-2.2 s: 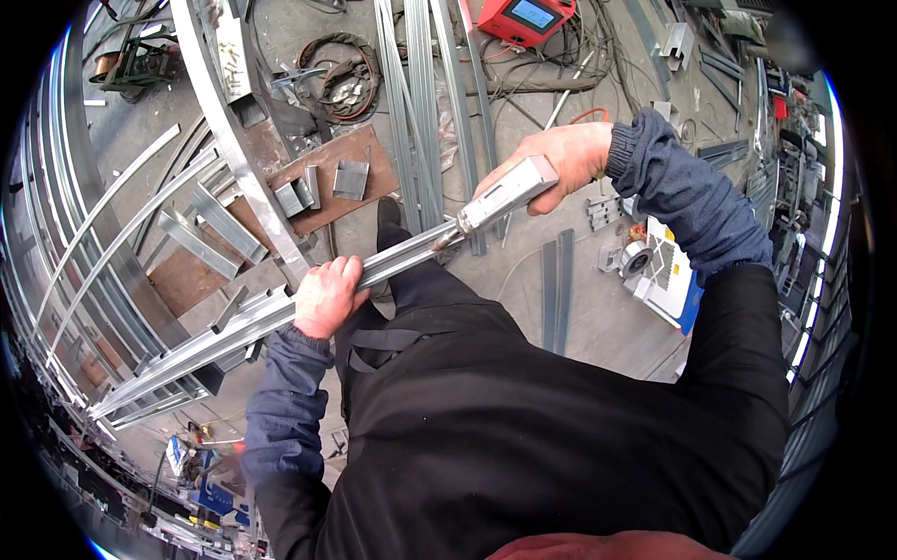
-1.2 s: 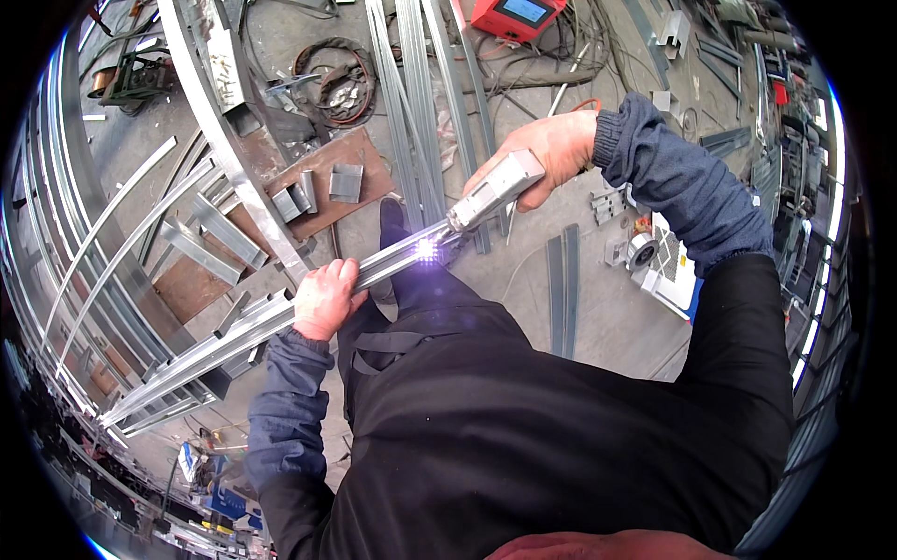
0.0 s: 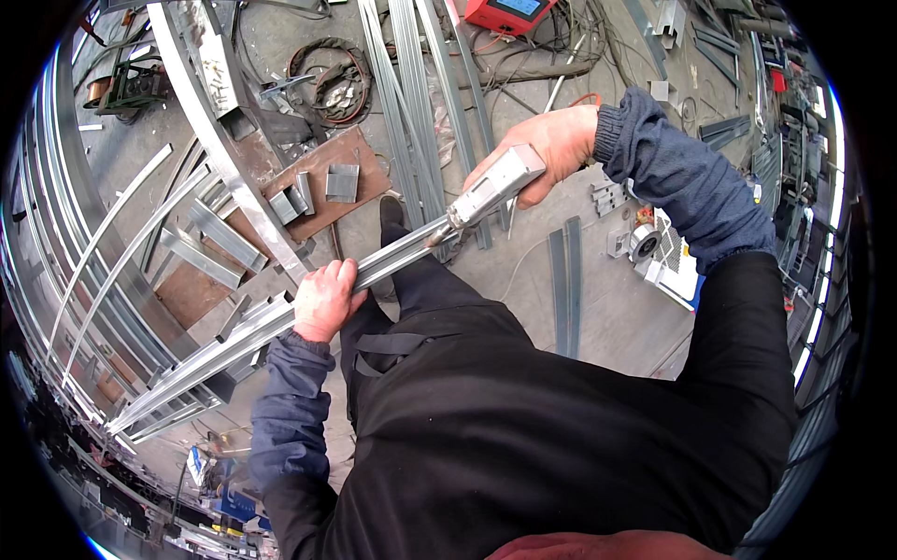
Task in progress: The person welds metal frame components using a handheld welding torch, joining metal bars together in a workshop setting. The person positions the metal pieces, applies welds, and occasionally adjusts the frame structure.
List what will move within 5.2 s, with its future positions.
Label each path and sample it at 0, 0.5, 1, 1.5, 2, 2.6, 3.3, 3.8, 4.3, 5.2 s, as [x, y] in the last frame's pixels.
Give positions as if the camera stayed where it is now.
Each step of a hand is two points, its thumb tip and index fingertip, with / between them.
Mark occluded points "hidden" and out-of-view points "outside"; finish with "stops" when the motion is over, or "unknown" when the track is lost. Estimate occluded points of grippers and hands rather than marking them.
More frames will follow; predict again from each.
handheld laser welding torch: [493, 188] [494, 186] [497, 186] [504, 191] [562, 196] [282, 396] [161, 411] [387, 334] [351, 356] [320, 399]
wide welded metal rail: [275, 319] [275, 318] [274, 318] [272, 316] [247, 333] [180, 428] [180, 428] [189, 370] [189, 385] [155, 418]
left hand: [361, 296]/[351, 267] [360, 295]/[350, 268] [361, 296]/[350, 267] [362, 294]/[351, 266] [370, 286]/[354, 264] [357, 450]/[362, 422] [276, 465]/[255, 438] [218, 360]/[201, 338] [220, 363]/[204, 345] [176, 392]/[158, 379]
right hand: [528, 210]/[466, 193] [531, 210]/[468, 193] [533, 208]/[470, 192] [542, 211]/[478, 193] [559, 248]/[543, 200] [269, 446]/[258, 412] [267, 457]/[240, 432] [388, 426]/[389, 400] [362, 436]/[364, 412] [381, 453]/[376, 433]

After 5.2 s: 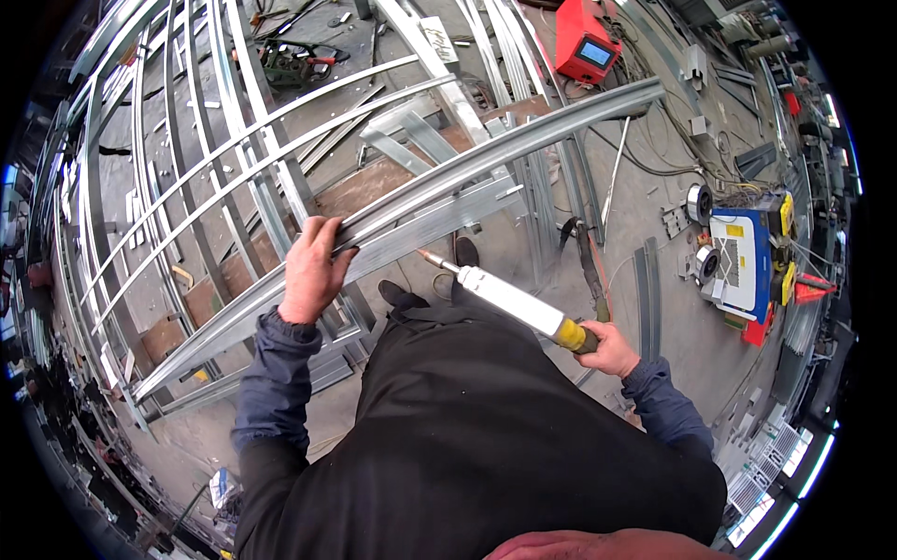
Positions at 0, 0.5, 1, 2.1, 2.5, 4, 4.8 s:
handheld laser welding torch: [512, 301] [546, 180] [501, 60] hidden hidden hidden hidden
wide welded metal rail: [336, 238] [363, 208] [390, 245] [403, 264] [433, 222] [264, 318] [180, 212]
left hand: [351, 251]/[341, 220] [322, 254]/[292, 182] [346, 287]/[334, 217] [364, 290]/[365, 258] [372, 287]/[375, 261] [236, 328]/[247, 326] [177, 199]/[187, 192]
right hand: [576, 357]/[571, 333] [563, 258]/[565, 240] [507, 109]/[507, 103] [503, 115]/[496, 103] [613, 167]/[585, 145] [588, 190]/[587, 174] [494, 206]/[498, 189]

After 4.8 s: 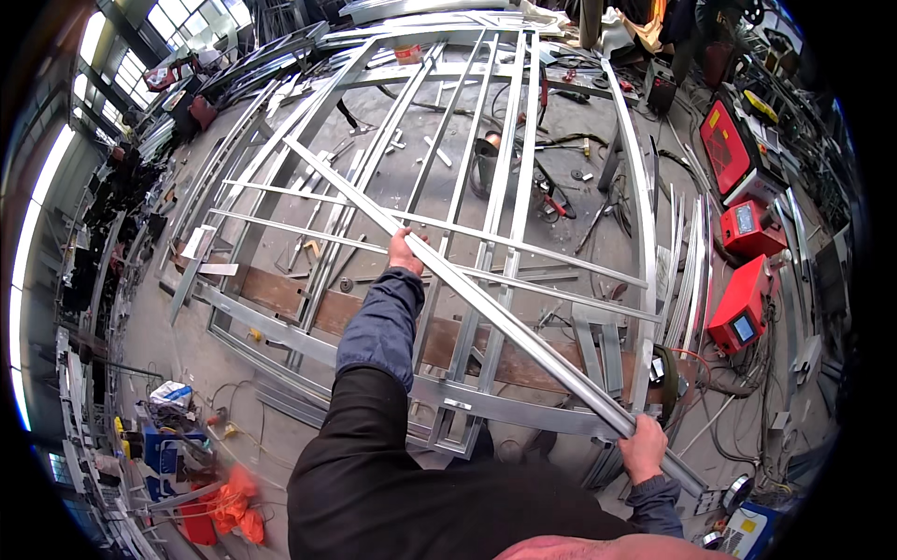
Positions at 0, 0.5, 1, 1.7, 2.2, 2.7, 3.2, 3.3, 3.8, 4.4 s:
wide welded metal rail: [428, 259] [470, 168] [459, 156] stops
thin metal bar: [428, 260] [428, 260] [411, 254] [397, 296] [404, 364] [408, 367] [418, 382] [415, 384] [421, 390] [414, 396]
left hand: [406, 227]/[416, 229] [384, 387]/[394, 368] [394, 397]/[398, 380] [404, 297]/[409, 304] [429, 382]/[439, 384] [433, 387]/[444, 386] [433, 389]/[445, 394] [433, 390]/[446, 397] [434, 393]/[439, 401] [429, 397]/[422, 407]
right hand: [624, 436]/[637, 426] [628, 236]/[633, 228] [536, 299]/[548, 290] [607, 407]/[614, 405] [637, 439]/[651, 437] [635, 437]/[650, 435] [628, 440]/[640, 436] [626, 440]/[636, 434] [619, 442]/[624, 435] [614, 431]/[618, 425]

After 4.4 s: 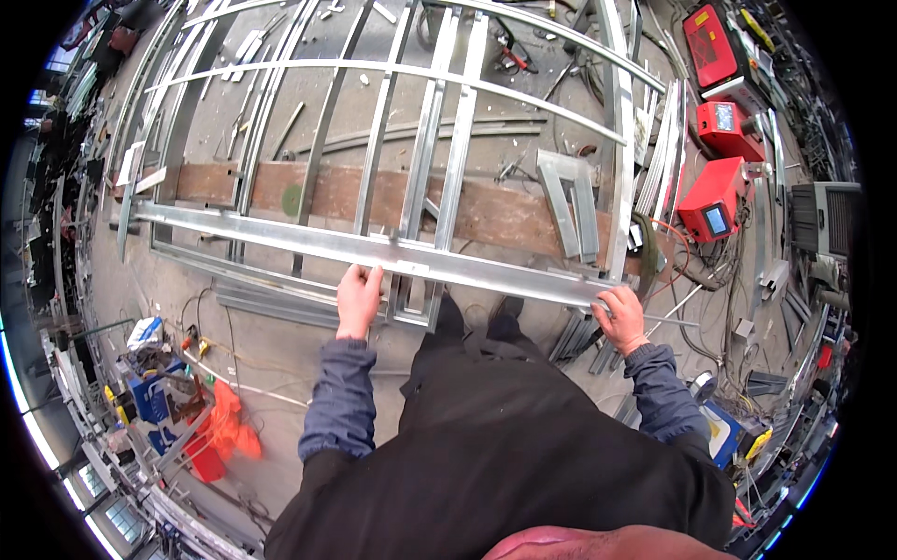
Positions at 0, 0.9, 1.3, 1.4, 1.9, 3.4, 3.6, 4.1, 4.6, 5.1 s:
thin metal bar: [367, 266] [328, 245] [328, 245] [328, 245] [328, 245] [379, 267] [355, 263] [359, 263] [384, 270] [403, 271]
thin metal bar: [399, 67] [304, 83] [307, 152] [316, 167] [345, 239] [390, 260] [357, 254] [361, 253] [411, 257] [440, 261]
left hand: [380, 266]/[374, 279] [331, 185]/[332, 181] [320, 137]/[331, 139] [335, 155]/[342, 159] [359, 220]/[364, 220] [368, 245]/[361, 233] [374, 244]/[365, 243] [374, 241]/[362, 248] [365, 244]/[353, 253] [357, 256]/[353, 249]
right hand: [595, 301]/[599, 294] [522, 144]/[542, 148] [639, 290]/[646, 291] [649, 297]/[652, 298] [632, 295]/[637, 288] [609, 293]/[611, 283] [607, 295]/[607, 291] [604, 297]/[604, 293] [598, 303]/[597, 296] [590, 312]/[594, 296]

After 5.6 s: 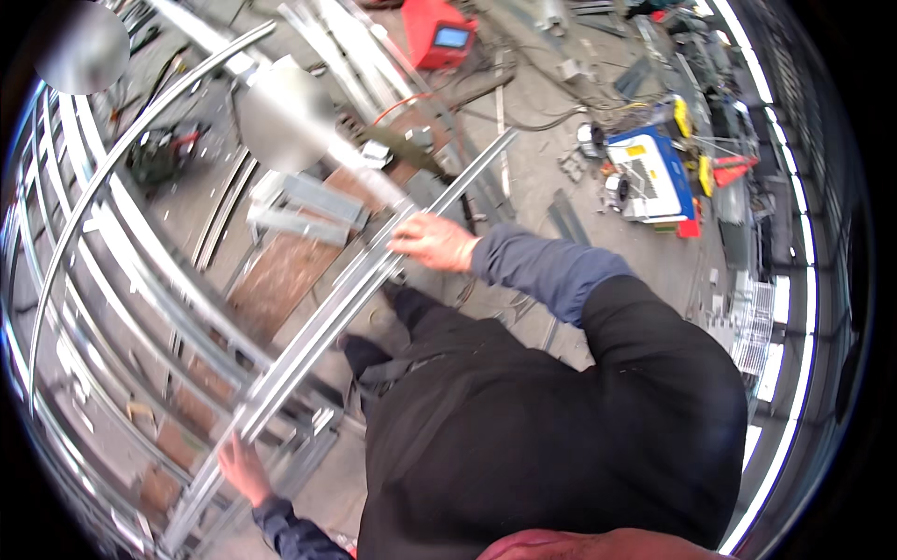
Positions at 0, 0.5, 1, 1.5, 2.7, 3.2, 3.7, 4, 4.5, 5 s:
thin metal bar: [299, 365] [315, 333] [318, 331] [306, 334] hidden hidden hidden [280, 314] stops
thin metal bar: [290, 360] [304, 327] [308, 324] [296, 328] hidden hidden hidden [272, 308] stops
thin metal bar: hidden hidden hidden hidden hidden [391, 152] [412, 130] [444, 128] [492, 167] [529, 140]
left hand: [251, 452]/[234, 432] [250, 445]/[234, 430] [238, 461]/[228, 454] [241, 461]/[235, 456] [515, 284]/[518, 277] [502, 295]/[509, 288] [514, 293]/[517, 286] [514, 292]/[506, 287] [526, 224]/[524, 230] [583, 195]/[584, 201]
right hand: [413, 254]/[392, 247] [408, 254]/[389, 246] [409, 253]/[388, 244] [405, 255]/[384, 243] [464, 209]/[462, 209] [456, 231]/[457, 228] [484, 216]/[488, 217] [528, 257]/[534, 264] [598, 342]/[602, 348] [619, 310]/[623, 313]

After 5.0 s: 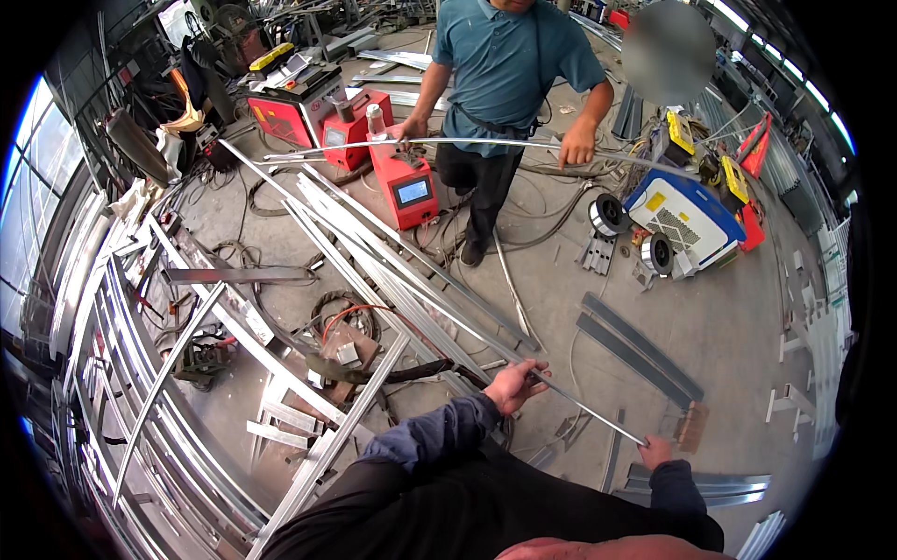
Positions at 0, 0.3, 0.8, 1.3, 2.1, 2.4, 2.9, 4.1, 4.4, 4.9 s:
thin metal bar: [455, 319] [375, 350] [279, 496] [283, 522] [279, 541] [283, 540] [288, 539] [303, 524] stops
left hand: [528, 359]/[535, 362] [469, 384]/[480, 381] [196, 505]/[203, 509] [213, 555]/outside [252, 537]/[255, 534] [260, 534]/[263, 532] [267, 531]/[270, 527] [265, 541]/[273, 541] [290, 535]/[272, 523] [297, 529]/[281, 515]
right hand: [635, 443]/[641, 444] [597, 416]/[602, 412] [472, 438]/[471, 431] [335, 475]/[321, 462] [340, 427]/[336, 416] [348, 424]/[347, 414] [357, 414]/[353, 405] [344, 420]/[341, 412] [352, 425]/[353, 417] [363, 433]/[342, 420]

